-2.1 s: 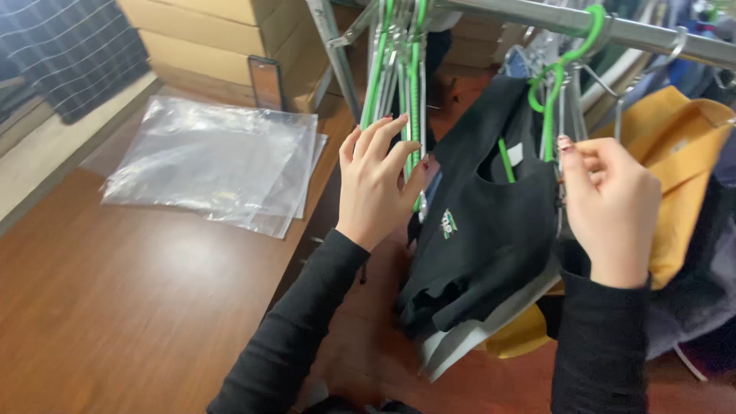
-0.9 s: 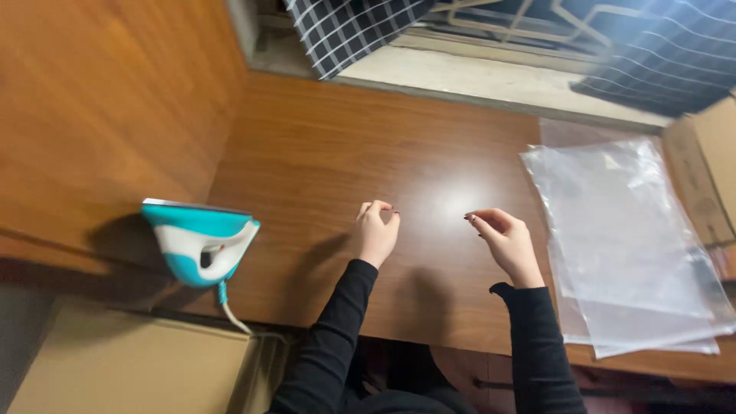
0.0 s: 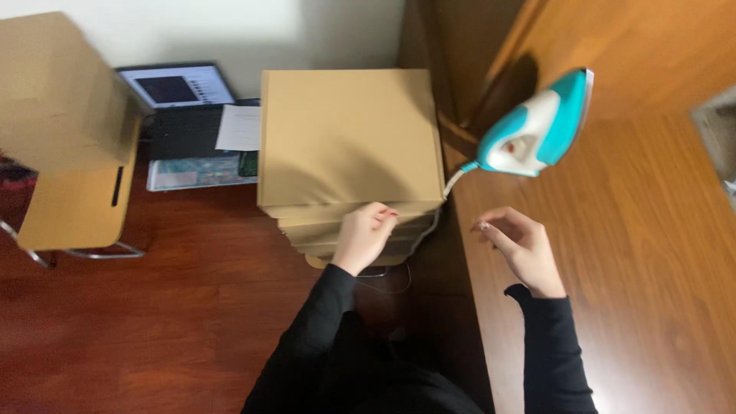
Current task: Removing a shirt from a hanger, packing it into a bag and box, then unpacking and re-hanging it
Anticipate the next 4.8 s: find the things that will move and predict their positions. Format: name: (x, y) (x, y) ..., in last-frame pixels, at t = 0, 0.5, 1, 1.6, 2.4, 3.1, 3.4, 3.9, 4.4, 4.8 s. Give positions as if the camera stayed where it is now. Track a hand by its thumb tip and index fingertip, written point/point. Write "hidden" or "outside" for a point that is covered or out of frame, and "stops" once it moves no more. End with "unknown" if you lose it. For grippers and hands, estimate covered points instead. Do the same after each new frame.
flat brown cardboard box: (350, 140) (372, 153) (378, 156) (347, 196) (524, 351) (640, 346) (626, 340) (625, 334) (661, 347) (712, 343)
left hand: (396, 218)/(395, 214) (273, 159)/(249, 137) (275, 157)/(263, 132) (218, 180)/(219, 145) (473, 299)/(491, 261) (652, 281)/(676, 255) (660, 284)/(685, 257) (674, 286)/(692, 257) (676, 276)/(696, 250) (700, 253)/(718, 223)
right hand: (479, 228)/(475, 220) (407, 154)/(435, 132) (400, 150)/(427, 129) (415, 226)/(444, 202) outside outside outside outside outside outside

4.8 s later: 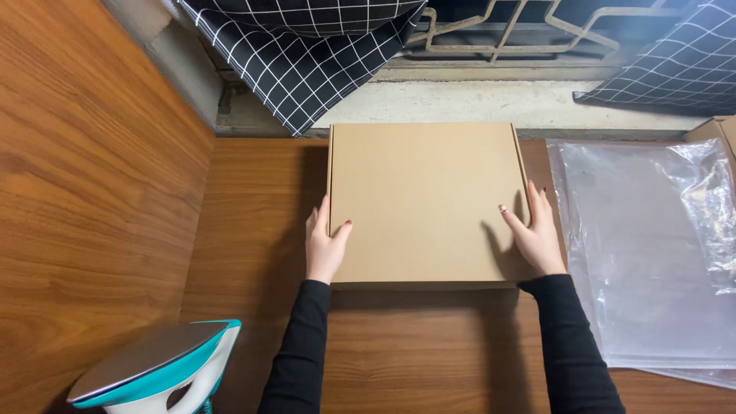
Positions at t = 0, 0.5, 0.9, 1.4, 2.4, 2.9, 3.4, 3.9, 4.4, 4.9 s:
flat brown cardboard box: (427, 204) (428, 205) (430, 205) (428, 229) (439, 177) (428, 156) (427, 184) (424, 158) stops
left hand: (349, 223)/(324, 196) (338, 276)/(328, 275) (328, 279)/(330, 272) (333, 309)/(331, 306) (410, 266)/(401, 266) (401, 281)/(391, 266) (395, 283)/(390, 280) (372, 180)/(348, 163) (365, 176)/(352, 169) (376, 180)/(373, 175)
right hand: (501, 208)/(529, 181) (522, 267)/(530, 263) (526, 270)/(526, 278) (454, 345)/(490, 258) outside/(505, 13) outside outside (466, 209)/(494, 189) (467, 197)/(500, 184) (473, 192)/(485, 190)

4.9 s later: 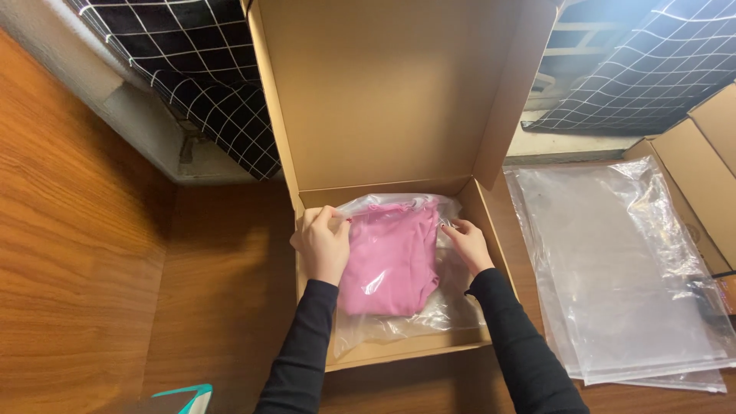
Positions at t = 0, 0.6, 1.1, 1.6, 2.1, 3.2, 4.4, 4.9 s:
flat brown cardboard box: (391, 207) (391, 207) (391, 207) (391, 207) (391, 207) (405, 215) (414, 283) (401, 269)
pink shirt in clear zip bag: (391, 266) (408, 261) (590, 265) (644, 295) (628, 283) (634, 298) stops
left hand: (343, 226)/(340, 222) (358, 230)/(356, 227) (482, 185)/(481, 185) (553, 237)/(549, 237) (575, 254)/(564, 231) (317, 148)/(301, 158) outside/(322, 371) (302, 411)/(318, 348)
right hand: (440, 225)/(452, 221) (469, 221)/(471, 198) (677, 224)/(682, 231) (716, 256)/outside (615, 247)/(638, 234) (495, 129)/(512, 109) (560, 344)/(604, 302) (530, 344)/(520, 300)

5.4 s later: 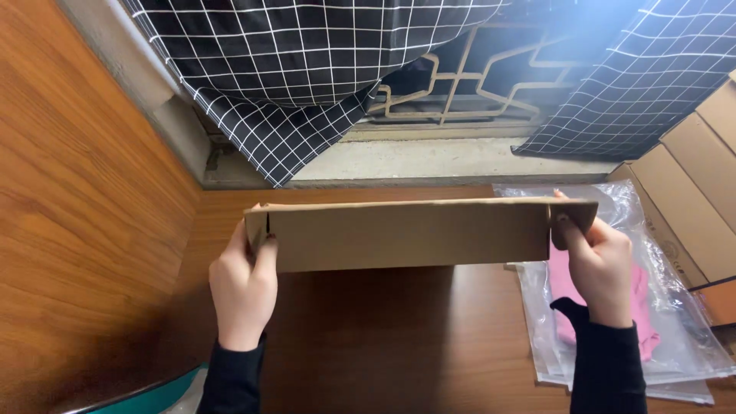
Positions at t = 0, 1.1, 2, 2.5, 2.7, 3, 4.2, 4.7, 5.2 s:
flat brown cardboard box: (412, 233) (410, 205) (415, 244) (396, 256) (399, 255) (399, 255) (415, 285) outside outside
left hand: (267, 240)/(266, 212) (274, 196)/(261, 221) (285, 261)/(248, 214) (306, 318)/(285, 304) (349, 281)/(331, 256) (362, 264)/(351, 237) (331, 304)/(297, 278) outside unknown
right hand: (564, 221)/(552, 208) (573, 173)/(592, 203) (549, 264)/(588, 209) (500, 308)/(518, 288) (436, 273)/(451, 245) (417, 257)/(426, 231) (505, 306)/(504, 299) unknown

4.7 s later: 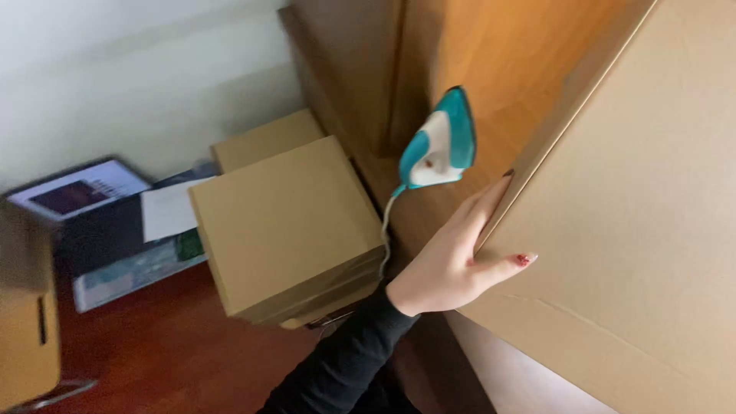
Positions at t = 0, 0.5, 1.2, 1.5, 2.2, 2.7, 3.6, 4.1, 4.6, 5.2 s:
flat brown cardboard box: (627, 241) (295, 251) (60, 151) (169, 131) (268, 151) (281, 138) (281, 138) hidden hidden hidden
left hand: (527, 262)/(509, 176) outside/(24, 352) (1, 202)/outside (125, 156)/(110, 156) (234, 182)/(220, 181) (210, 154)/(219, 151) outside outside outside outside

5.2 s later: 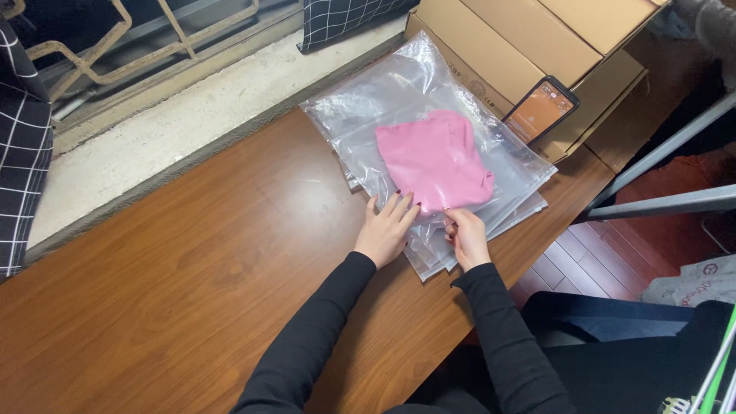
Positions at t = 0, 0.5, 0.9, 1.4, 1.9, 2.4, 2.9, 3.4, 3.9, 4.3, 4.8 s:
pink shirt in clear zip bag: (435, 164) (430, 159) (428, 164) (433, 154) (254, 243) (212, 301) (212, 294) (218, 289) (211, 290) (205, 291) (200, 287)
left hand: (400, 234)/(417, 207) (405, 223)/(416, 196) (396, 211)/(414, 185) (385, 188)/(398, 164) (181, 249)/(174, 258) (74, 393)/outside (194, 322)/(141, 313) (241, 234)/(227, 222) (305, 169)/(307, 174) (308, 170)/(305, 173) (271, 153)/(275, 157)
right hand: (444, 208)/(450, 213) (442, 189)/(449, 196) (444, 186)/(462, 186) (446, 147)/(453, 140) (345, 257)/(350, 232) (318, 283)/(314, 254) (313, 267)/(307, 243) (321, 196)/(329, 182) (312, 179)/(311, 183) (308, 186)/(307, 192) (326, 253)/(338, 264)

